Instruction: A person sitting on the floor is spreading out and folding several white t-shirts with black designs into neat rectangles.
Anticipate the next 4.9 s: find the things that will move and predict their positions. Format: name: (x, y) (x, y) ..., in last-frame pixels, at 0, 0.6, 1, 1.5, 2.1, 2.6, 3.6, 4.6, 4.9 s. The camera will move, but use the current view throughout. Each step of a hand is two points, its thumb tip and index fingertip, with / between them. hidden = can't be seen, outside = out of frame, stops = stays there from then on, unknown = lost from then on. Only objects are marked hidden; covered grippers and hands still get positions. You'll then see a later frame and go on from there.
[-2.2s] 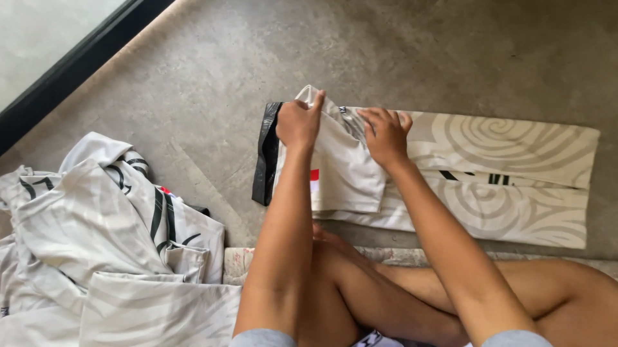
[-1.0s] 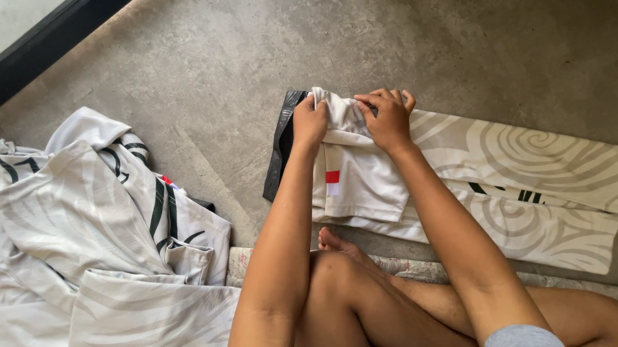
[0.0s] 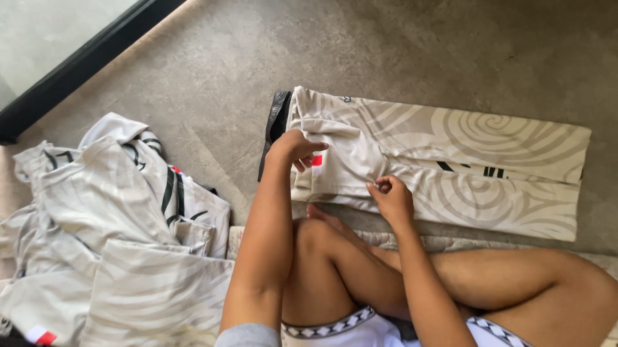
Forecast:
white patterned shirt with black collar: (425, 162) (422, 161) (420, 153) (423, 155) (432, 161) (426, 163) (416, 155) (436, 151) (441, 154)
left hand: (323, 149)/(312, 160) (325, 154)/(310, 157) (316, 148)/(299, 144) (306, 145)/(301, 144) (310, 170)/(314, 151) (316, 126)/(310, 129) (346, 120)/(334, 97) (417, 160)/(426, 138) (436, 173)/(440, 146)
right hand: (367, 187)/(376, 184) (371, 177)/(374, 181) (370, 170)/(370, 172) (377, 177)/(386, 158) (387, 169)/(384, 160) (378, 119)/(379, 126) (508, 155)/(524, 133) (552, 170)/(565, 160) (514, 161)/(524, 137)

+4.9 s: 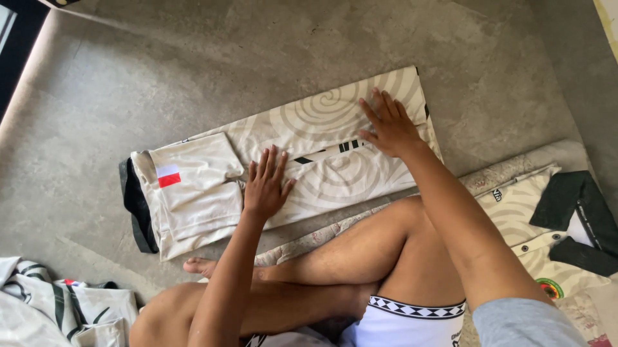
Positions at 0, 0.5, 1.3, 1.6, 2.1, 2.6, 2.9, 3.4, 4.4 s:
white patterned shirt with black collar: (290, 160) (276, 162) (285, 162) (268, 168) (252, 178) (243, 179) (235, 186) (250, 181) (273, 175)
left hand: (294, 181)/(285, 153) (326, 148)/(320, 137) (415, 111)/(406, 117) (370, 111)/(370, 120) (344, 188)/(334, 194) (345, 204)/(336, 210) (324, 214)/(318, 219) (377, 196)/(361, 203) (399, 183)/(392, 191)
right hand: (360, 131)/(362, 101) (426, 135)/(440, 130) (420, 162)/(424, 154) (381, 173)/(382, 160) (360, 127)/(356, 116) (323, 95)/(322, 93) (297, 101)/(297, 100) (364, 104)/(371, 100) (372, 87)/(378, 83)

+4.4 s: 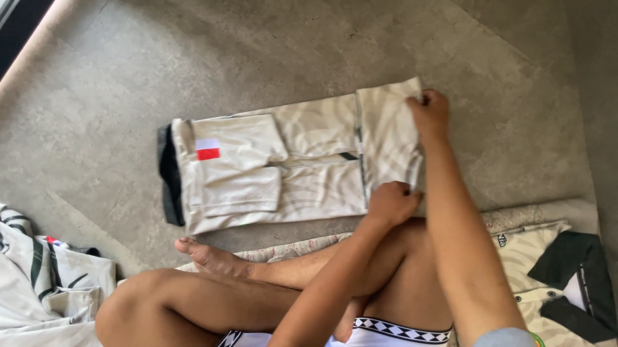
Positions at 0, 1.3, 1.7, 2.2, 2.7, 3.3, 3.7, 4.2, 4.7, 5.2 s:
white patterned shirt with black collar: (295, 162) (279, 162) (266, 147) (282, 169) (279, 170) (265, 164) (267, 164) (277, 165) (279, 165) (274, 163)
left hand: (420, 193)/(408, 201) (259, 207)/(258, 213) (234, 185)/(217, 181) (241, 214)/(230, 209) (214, 149)/(207, 141) (204, 151)/(202, 145) (196, 135)/(196, 133) (216, 145)/(208, 144) (219, 145)/(216, 153) (205, 134)/(209, 143)
right hand: (408, 99)/(414, 97) (329, 121)/(333, 102) (330, 180)/(347, 176) (342, 190)/(356, 182) (318, 128)/(335, 109) (303, 117)/(307, 110) (322, 108)/(320, 113) (319, 127)/(332, 119) (328, 126)/(335, 136) (327, 120)/(327, 131)

